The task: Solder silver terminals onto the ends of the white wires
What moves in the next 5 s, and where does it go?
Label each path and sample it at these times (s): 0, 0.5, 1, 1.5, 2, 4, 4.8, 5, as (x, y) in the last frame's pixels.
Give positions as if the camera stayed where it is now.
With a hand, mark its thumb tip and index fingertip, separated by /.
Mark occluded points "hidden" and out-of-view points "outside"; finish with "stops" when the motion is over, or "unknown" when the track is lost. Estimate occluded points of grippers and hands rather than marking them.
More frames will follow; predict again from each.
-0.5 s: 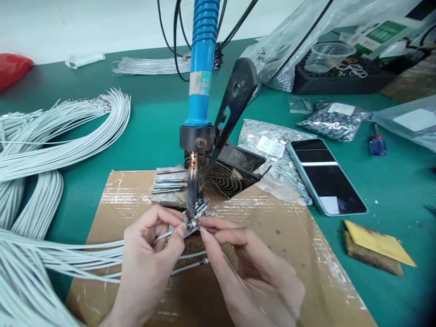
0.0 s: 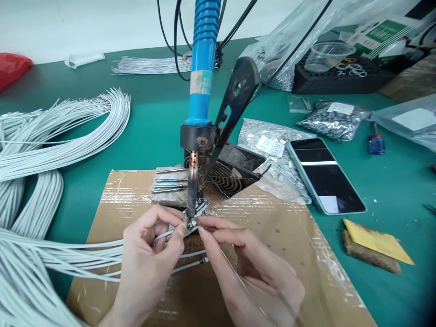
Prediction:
white cable with silver terminal: (167, 234) (167, 234) (166, 233) (166, 233) (167, 233) (192, 294) stops
white cable with silver terminal: hidden hidden hidden hidden hidden outside (183, 268) (183, 269)
thin solder wire: (237, 277) (238, 278) (237, 279) (236, 278) (236, 278) outside (258, 323) (260, 326)
left hand: (187, 223)/(186, 232) (184, 223)/(185, 232) (183, 221)/(185, 230) (184, 222)/(184, 231) (187, 223)/(185, 231) (203, 312)/outside (189, 261)/(186, 279) (189, 264)/(184, 284)
right hand: (204, 232)/(207, 245) (203, 233)/(205, 243) (204, 233)/(205, 245) (203, 232)/(203, 241) (204, 232)/(205, 244) (277, 259)/(278, 266) (194, 265)/(184, 267) (196, 266)/(186, 266)

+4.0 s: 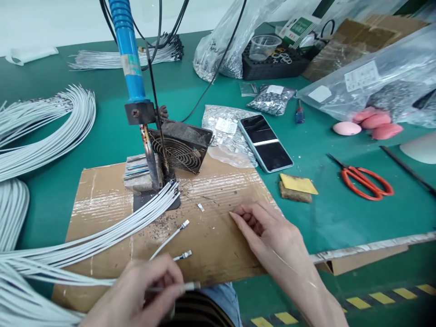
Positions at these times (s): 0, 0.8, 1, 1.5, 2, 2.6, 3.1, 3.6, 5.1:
white cable with silver terminal: (176, 288) (156, 232) (157, 233) (156, 245) (156, 250) (157, 249) (154, 245) (157, 246) (163, 242)
thin solder wire: (279, 257) (210, 250) (212, 252) (215, 252) (207, 257) (208, 264) (214, 247) (208, 267) (203, 272)
left hand: (178, 263)/(175, 279) (159, 225)/(161, 243) (160, 227)/(160, 247) (159, 235)/(158, 263) (156, 242)/(156, 266) (160, 240)/(160, 258) (156, 238)/(155, 262) (163, 240)/(157, 261) (169, 237)/(164, 263)
right hand: (234, 212)/(236, 218) (165, 228)/(155, 230) (168, 229)/(157, 229) (167, 238)/(161, 237) (158, 242)/(153, 244) (159, 244)/(158, 250) (177, 221)/(175, 227) (165, 241)/(153, 240) (165, 242)/(161, 252)

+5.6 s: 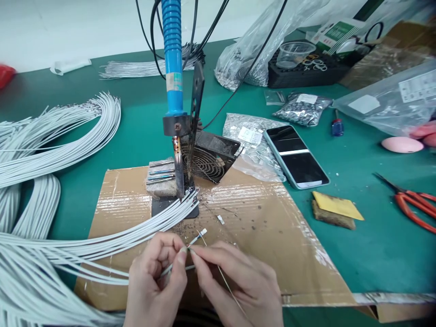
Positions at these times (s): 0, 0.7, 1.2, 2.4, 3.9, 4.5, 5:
thin solder wire: (228, 287) (249, 280) (249, 292) (252, 270) (259, 276) (250, 278) (247, 273)
left hand: (193, 245)/(184, 257) (191, 249)/(181, 259) (196, 257)/(188, 265) (193, 253)/(184, 255) (197, 254)/(188, 256) stops
right hand: (197, 255)/(187, 255) (206, 247)/(191, 241) (211, 251)/(199, 258) (196, 240)/(190, 241) (204, 242)/(201, 247) (204, 245)/(197, 249) (204, 245)/(195, 244)

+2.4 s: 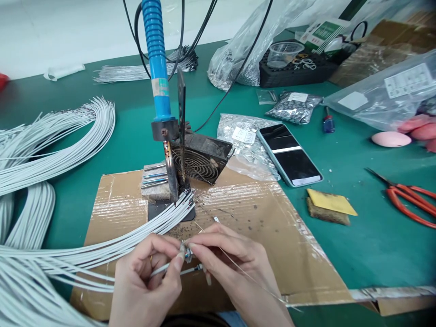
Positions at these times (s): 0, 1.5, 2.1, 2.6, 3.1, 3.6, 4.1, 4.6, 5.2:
white cable with silver terminal: (162, 269) (166, 271) (166, 270) (166, 268) (161, 246) (158, 231) (158, 227) (156, 222) (155, 222)
thin solder wire: (245, 273) (253, 278) (244, 281) (241, 276) (224, 251) (216, 248) (220, 242) (218, 236) (217, 237)
left hand: (188, 258)/(179, 261) (193, 259)/(183, 261) (191, 260)/(183, 261) (191, 258)/(184, 263) (184, 234)/(179, 240) (176, 222)/(173, 226) (176, 215)/(172, 219) (172, 207)/(172, 213) (168, 208)/(170, 213)
right hand: (190, 245)/(184, 246) (199, 246)/(195, 252) (199, 249)/(191, 254) (199, 249)/(189, 248) (221, 231)/(212, 231) (198, 226)/(202, 241) (197, 221)/(202, 238) (195, 215)/(199, 230) (194, 214)/(198, 232)

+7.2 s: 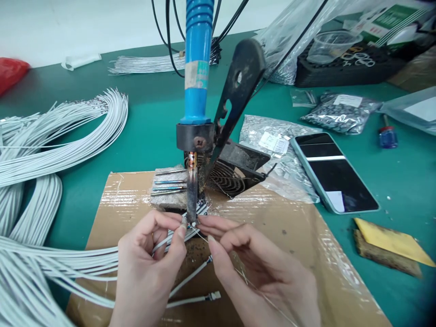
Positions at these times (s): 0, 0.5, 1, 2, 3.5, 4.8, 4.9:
white cable with silver terminal: (164, 242) (163, 243) (164, 242) (164, 242) (164, 244) (164, 255) (163, 264)
thin solder wire: (244, 279) (243, 278) (244, 277) (243, 276) (245, 277) (280, 276) (298, 260)
left hand: (188, 228)/(184, 234) (187, 229)/(184, 234) (187, 229)/(184, 234) (183, 226)/(183, 235) (184, 228)/(185, 236) (185, 242)/(183, 249) (186, 247)/(183, 256)
right hand: (210, 236)/(217, 263) (208, 237)/(217, 260) (207, 235)/(215, 260) (207, 237)/(213, 260) (206, 239)/(211, 258) (250, 235)/(245, 245) (309, 242)/(272, 242)

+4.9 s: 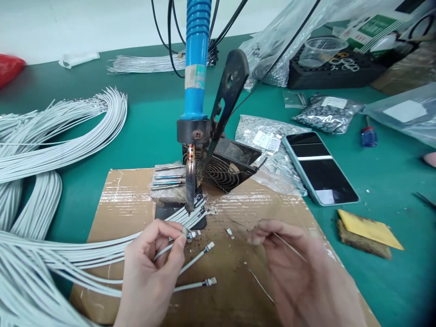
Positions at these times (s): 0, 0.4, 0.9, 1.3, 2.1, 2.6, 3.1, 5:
white cable with silver terminal: (164, 250) outside stops
white cable with stripped end: hidden hidden (166, 242) (180, 298) (189, 287) (194, 296) (197, 294) (182, 314)
thin solder wire: (285, 243) (301, 267) (275, 285) (291, 267) (259, 322) (262, 326) outside hidden
red-handled scissors: (428, 202) (428, 202) (428, 202) (428, 202) (428, 202) (428, 202) (428, 202) outside
left hand: (185, 237)/(182, 245) (186, 294)/(188, 313) (135, 261)/(140, 254) (147, 302)/(157, 297) (202, 282)/(192, 293) (206, 293)/(192, 307) (198, 285)/(196, 305) (196, 313)/(194, 314)
right hand: (294, 227)/(263, 229) (266, 233)/(252, 233) (232, 231)/(232, 233) (255, 233)/(254, 234) (201, 279)/(192, 278) (202, 293)/(193, 291) (208, 293)/(197, 300) (342, 275)/(348, 269)

